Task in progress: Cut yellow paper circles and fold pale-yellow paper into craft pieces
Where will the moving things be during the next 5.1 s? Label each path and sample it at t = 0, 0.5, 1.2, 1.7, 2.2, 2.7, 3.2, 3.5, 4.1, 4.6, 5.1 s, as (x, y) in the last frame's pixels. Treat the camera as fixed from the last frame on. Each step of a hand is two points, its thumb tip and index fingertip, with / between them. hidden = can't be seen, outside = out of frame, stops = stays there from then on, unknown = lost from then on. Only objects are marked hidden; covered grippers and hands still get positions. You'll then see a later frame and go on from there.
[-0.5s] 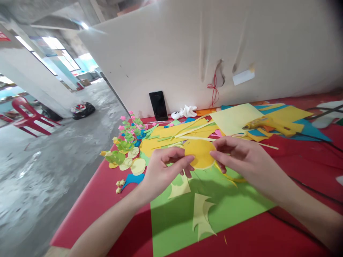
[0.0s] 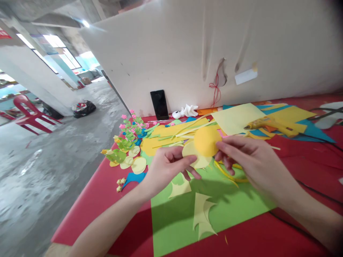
bright yellow paper circle: (207, 141) (195, 167) stops
stack of pale-yellow paper circles: (195, 155) (198, 155) (205, 145) (206, 144) (204, 148) (204, 146) (201, 153) (199, 157) (200, 159) (139, 160) (142, 160)
left hand: (200, 157)/(196, 164) (200, 157)/(196, 164) (195, 154)/(190, 134) (189, 149)/(192, 143) (191, 151)/(189, 157) (190, 151)/(189, 150) (198, 161)/(197, 145) (204, 164)/(197, 143) (200, 163)/(202, 152) (140, 157)/(138, 152) (146, 166)/(144, 159)
right hand: (216, 143)/(217, 154) (221, 143)/(217, 142) (219, 140)/(225, 154) (218, 143)/(226, 159) (215, 147)/(225, 165) (214, 145)/(222, 161) (209, 147)/(208, 156) (200, 161)/(201, 160) (200, 161)/(201, 160) (201, 169)/(194, 166) (206, 165)/(201, 164)

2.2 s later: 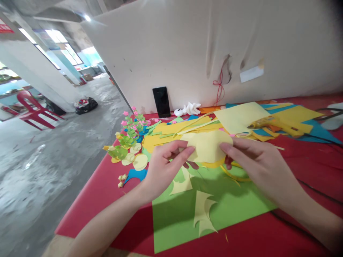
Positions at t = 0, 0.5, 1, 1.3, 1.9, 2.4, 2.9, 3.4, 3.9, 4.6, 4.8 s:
bright yellow paper circle: (198, 165) (198, 165) (198, 165) (198, 165) (198, 165) (198, 165) (198, 165) (198, 165) (144, 157) (139, 160) (139, 160)
stack of pale-yellow paper circles: (208, 146) (208, 144) (205, 150) (203, 155) (204, 156) (142, 156) (144, 156) (136, 154) (129, 152) (107, 152) (112, 153)
left hand: (195, 148)/(192, 154) (194, 148)/(193, 148) (201, 158)/(200, 142) (207, 162)/(201, 141) (203, 161)/(205, 150) (142, 154)/(140, 148) (147, 163)/(146, 156) (142, 162)/(140, 156) (130, 158)/(126, 152) (101, 161)/(101, 154) (106, 161)/(106, 154)
right hand: (220, 145)/(229, 163) (218, 142)/(226, 159) (212, 145)/(211, 153) (203, 159)/(204, 158) (203, 159)/(204, 158) (204, 167)/(197, 164) (209, 163)/(204, 161) (207, 153)/(203, 152) (144, 154)/(145, 150) (138, 158)/(139, 153) (138, 158)/(139, 153)

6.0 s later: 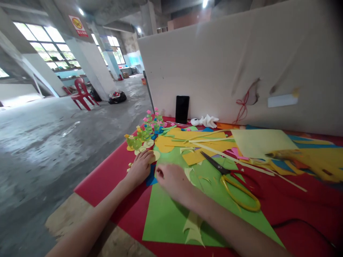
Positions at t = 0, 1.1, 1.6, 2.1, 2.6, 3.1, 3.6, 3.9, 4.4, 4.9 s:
pale-yellow paper sheet: (262, 143) (262, 143) (262, 143) (263, 137) (255, 137) (256, 129) (252, 126) (251, 128) (254, 127) (257, 126)
yellow glue gun: (305, 160) (305, 160) (305, 160) (305, 160) (305, 160) (305, 160) (305, 160) (305, 160) (282, 149) (276, 148)
left hand: (155, 161)/(156, 155) (150, 161)/(156, 156) (150, 161)/(156, 156) (151, 162)/(155, 156) (153, 164)/(155, 155) (156, 163)/(158, 154) (231, 129)/(229, 125) (242, 126)/(238, 124) unknown

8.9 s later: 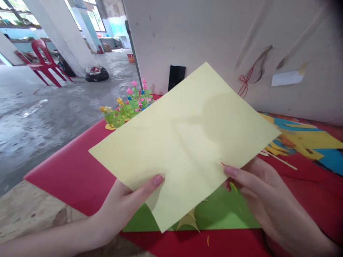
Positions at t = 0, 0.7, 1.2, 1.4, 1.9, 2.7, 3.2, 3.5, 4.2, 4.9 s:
pale-yellow paper sheet: (185, 143) (172, 133) (171, 135) (174, 139) (177, 144) (184, 150) (180, 147) (186, 150) (189, 145) (191, 147)
left hand: (161, 173)/(160, 157) (156, 162)/(154, 146) (158, 160)/(155, 144) (159, 158)/(155, 143) (162, 158)/(154, 143) (168, 176)/(167, 170) (163, 169)/(161, 154) (165, 175)/(165, 165) stops
right hand: (220, 165)/(219, 160) (239, 157)/(237, 156) (318, 156)/(334, 164) (267, 148)/(272, 150) (225, 147)/(229, 159) (213, 163)/(207, 164) (220, 155)/(230, 174) (212, 167)/(215, 168) (211, 164)/(205, 156) unknown

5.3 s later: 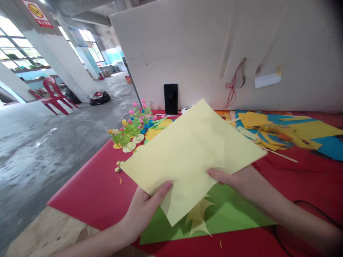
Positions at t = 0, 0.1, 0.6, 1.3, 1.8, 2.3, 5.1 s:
pale-yellow paper sheet: (192, 157) (194, 154) (191, 146) (197, 149) (191, 163) (173, 187) (285, 131)
left hand: (169, 180)/(170, 171) (169, 179)/(169, 171) (163, 174)/(164, 165) (145, 163)/(162, 157) (160, 171)/(163, 159) (168, 180)/(167, 164) (197, 134)/(197, 128)

